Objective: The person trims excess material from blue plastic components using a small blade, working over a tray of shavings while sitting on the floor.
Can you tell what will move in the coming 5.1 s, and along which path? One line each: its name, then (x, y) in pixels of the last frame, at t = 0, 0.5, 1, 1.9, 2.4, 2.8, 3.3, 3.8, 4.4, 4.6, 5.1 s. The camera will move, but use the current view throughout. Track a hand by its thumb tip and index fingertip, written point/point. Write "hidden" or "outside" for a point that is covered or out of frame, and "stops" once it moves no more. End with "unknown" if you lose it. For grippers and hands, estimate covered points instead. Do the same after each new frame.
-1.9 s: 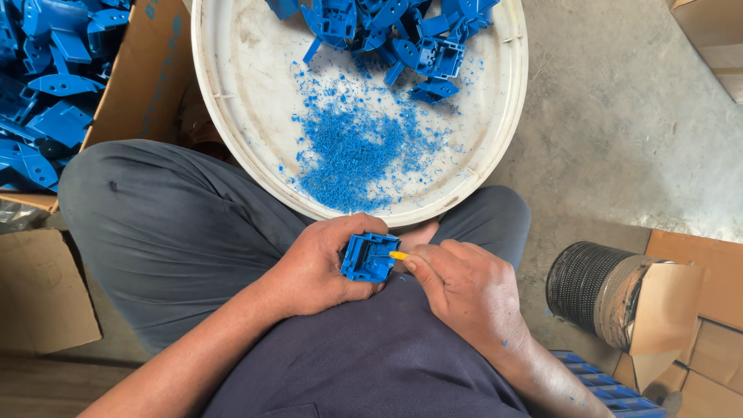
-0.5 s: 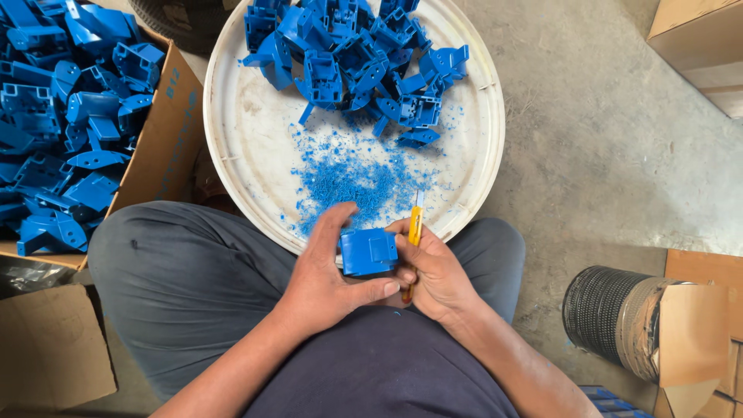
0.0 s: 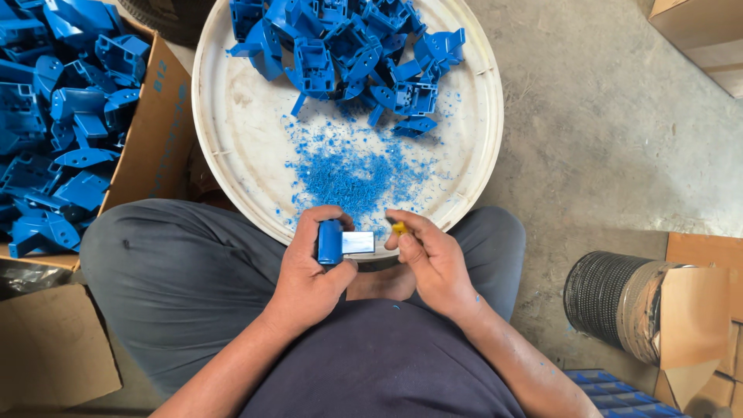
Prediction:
yellow utility knife: (399, 229) hidden hidden (393, 243) (395, 252) (392, 259) (391, 264) (436, 273) (435, 270) (432, 266) (438, 240)
blue plastic housing with tab: (339, 243) (347, 254) (347, 254) (332, 242) (343, 264) (345, 266) (345, 267) (118, 247) hidden hidden hidden
blue plastic housing with tab: (313, 67) (313, 67) (313, 67) (313, 67) (313, 67) (313, 67) (313, 67) (313, 67) (313, 67) (275, 148) (338, 132)
left hand: (347, 262)/(342, 218) (338, 269)/(352, 232) (340, 270)/(351, 232) (348, 262)/(337, 218) (351, 268)/(357, 241) (353, 269)/(359, 247) (352, 270)/(358, 251) (135, 237)/(99, 226) (245, 200)/(226, 191) (277, 149)/(253, 149) (323, 133)/(320, 119)
right hand: (403, 239)/(390, 218) (382, 242)/(379, 241) (386, 243)/(383, 242) (393, 245)/(383, 235) (362, 272)/(382, 251) (361, 273)/(386, 259) (364, 271)/(388, 274) (417, 259)/(416, 237) (424, 250)/(412, 230) (422, 247)/(410, 229) (437, 216)/(429, 196)

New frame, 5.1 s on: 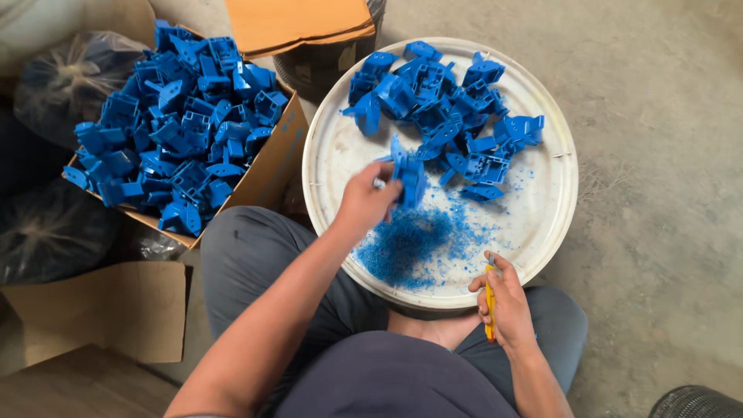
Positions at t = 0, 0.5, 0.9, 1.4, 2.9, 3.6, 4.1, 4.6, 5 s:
yellow utility knife: (490, 300) (436, 269) (428, 276) (420, 276) (414, 283) stops
blue plastic housing with tab: (409, 183) (395, 271) (386, 268) (390, 269) (389, 281) stops
left hand: (399, 186)/(400, 176) (388, 265)/(401, 262) (396, 249)/(394, 261) (396, 250)/(391, 249) (402, 251)/(401, 253) (404, 253)/(403, 252) (406, 253)/(405, 252) stops
right hand: (491, 274)/(487, 257) (442, 277)/(430, 260) (401, 289)/(412, 265) (410, 274)/(414, 270) (380, 318)/(412, 287) (379, 320)/(414, 292) (378, 321)/(418, 295) (380, 311)/(423, 300) (380, 310)/(416, 287)

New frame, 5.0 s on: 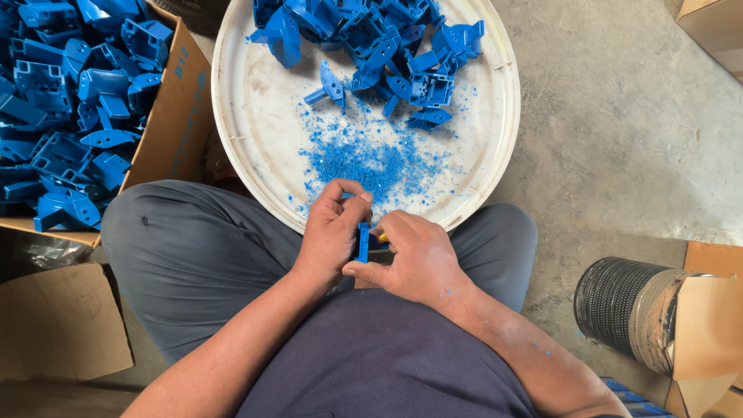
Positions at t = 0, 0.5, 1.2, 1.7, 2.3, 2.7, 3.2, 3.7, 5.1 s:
yellow utility knife: (382, 237) (380, 243) (382, 245) (388, 248) (399, 226) (393, 229) (387, 237) stops
blue plastic housing with tab: (362, 242) (362, 238) (363, 234) (366, 228) (369, 236) (367, 238) (370, 230) (372, 232) (368, 217)
left hand: (368, 195)/(366, 197) (366, 191)/(366, 195) (363, 188)/(361, 190) (360, 187)/(354, 191) (357, 195)/(357, 219) (358, 197)/(358, 219) (360, 195)/(358, 223) (363, 196)/(356, 227) (360, 217)/(358, 222)
right hand: (346, 273)/(382, 238) (346, 267)/(392, 252) (346, 263)/(390, 253) (356, 255)/(393, 251) (363, 258)/(392, 224) (356, 270)/(391, 228) (353, 264)/(390, 238) (352, 265)/(390, 240) (359, 238)/(391, 246)

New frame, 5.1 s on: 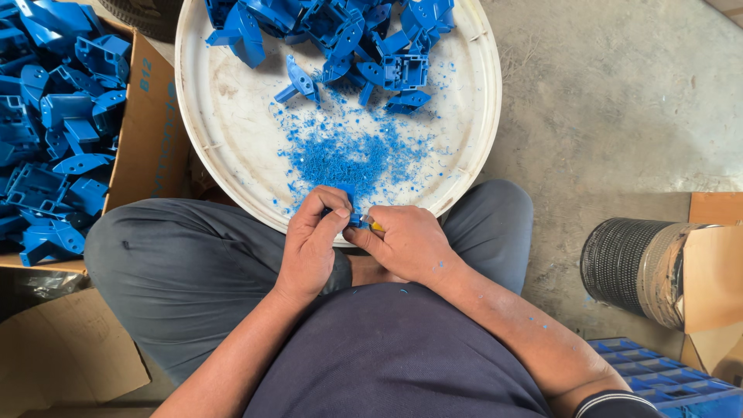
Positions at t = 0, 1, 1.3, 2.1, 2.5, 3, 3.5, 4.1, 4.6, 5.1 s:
yellow utility knife: (377, 228) hidden hidden hidden (377, 201) (373, 225) (368, 226) (368, 234) stops
blue plastic housing with tab: (352, 212) (344, 225) (345, 225) (347, 225) (339, 216) (345, 227) stops
left hand: (343, 213)/(342, 219) (337, 188)/(341, 210) (339, 189)/(342, 212) (346, 190)/(345, 213) (349, 195)/(344, 199) (348, 194)/(346, 214) (347, 193)/(347, 214) (343, 189)/(341, 212) (337, 185)/(336, 208) (338, 183)/(337, 208)
right hand: (347, 235)/(382, 237) (359, 231)/(356, 226) (358, 232)/(355, 229) (359, 228)/(361, 219) (383, 207)/(374, 196) (344, 264)/(366, 220) (339, 282)/(365, 222) (341, 268)/(375, 240) stops

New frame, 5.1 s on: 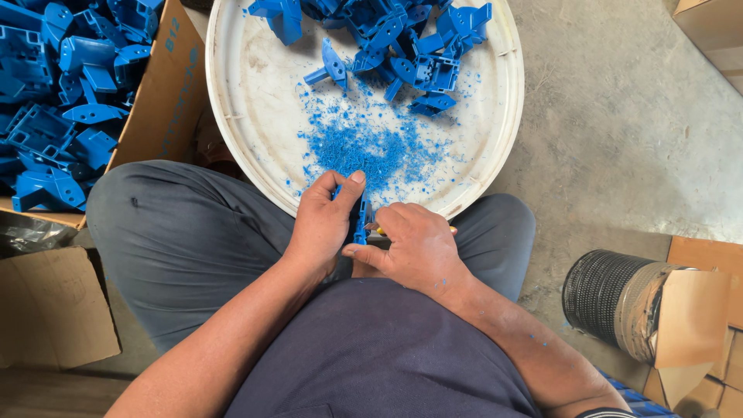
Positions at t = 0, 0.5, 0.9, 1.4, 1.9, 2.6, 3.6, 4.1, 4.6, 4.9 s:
yellow utility knife: (383, 231) (388, 231) (389, 225) (383, 215) (377, 204) (393, 218) (383, 218) (384, 229) (388, 239) (393, 226)
left hand: (359, 173)/(354, 197) (340, 168)/(343, 191) (333, 172)/(344, 187) (333, 171)/(341, 192) (359, 179)/(357, 202) (344, 169)/(341, 187) (352, 171)/(343, 191) (360, 178)/(348, 196) (357, 175)/(348, 192) (340, 176)/(345, 196)
right hand: (347, 256)/(389, 237) (354, 242)/(390, 240) (362, 227)/(385, 237) (385, 215)/(389, 225) (381, 204)/(391, 209) (366, 242)/(379, 213) (357, 241)/(381, 219) (353, 249)/(385, 237) (357, 248)/(387, 247) (356, 249)/(385, 227)

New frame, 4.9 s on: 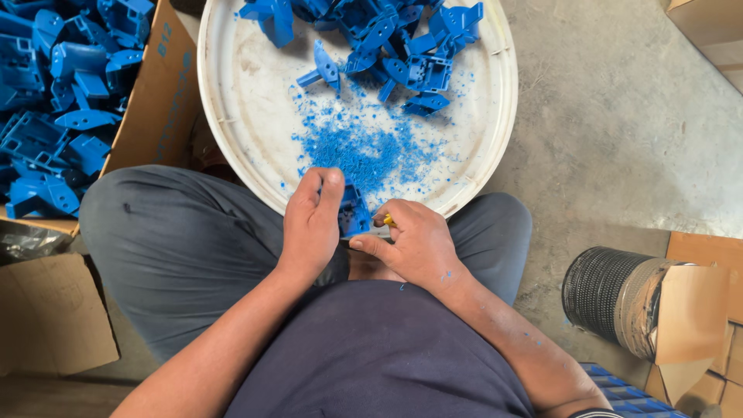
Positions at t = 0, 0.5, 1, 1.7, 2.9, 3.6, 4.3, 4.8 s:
yellow utility knife: (389, 221) (380, 228) (381, 235) (395, 206) (383, 221) (381, 236) (392, 208) (390, 214)
blue plastic housing with tab: (353, 212) (353, 212) (354, 211) (366, 221) (363, 229) stops
left hand: (336, 170)/(341, 191) (328, 165)/(338, 200) (329, 165)/(336, 195) (357, 186)/(352, 190) (359, 193)/(348, 201) (355, 186)/(345, 193) (344, 181)/(352, 201) (351, 186)/(356, 207)
right hand: (352, 244)/(381, 222) (350, 243)/(380, 229) (350, 242)/(378, 242) (377, 208)/(378, 217) (351, 265)/(383, 229) (350, 251)/(379, 243) (362, 235)/(385, 213) (355, 240)/(385, 218)

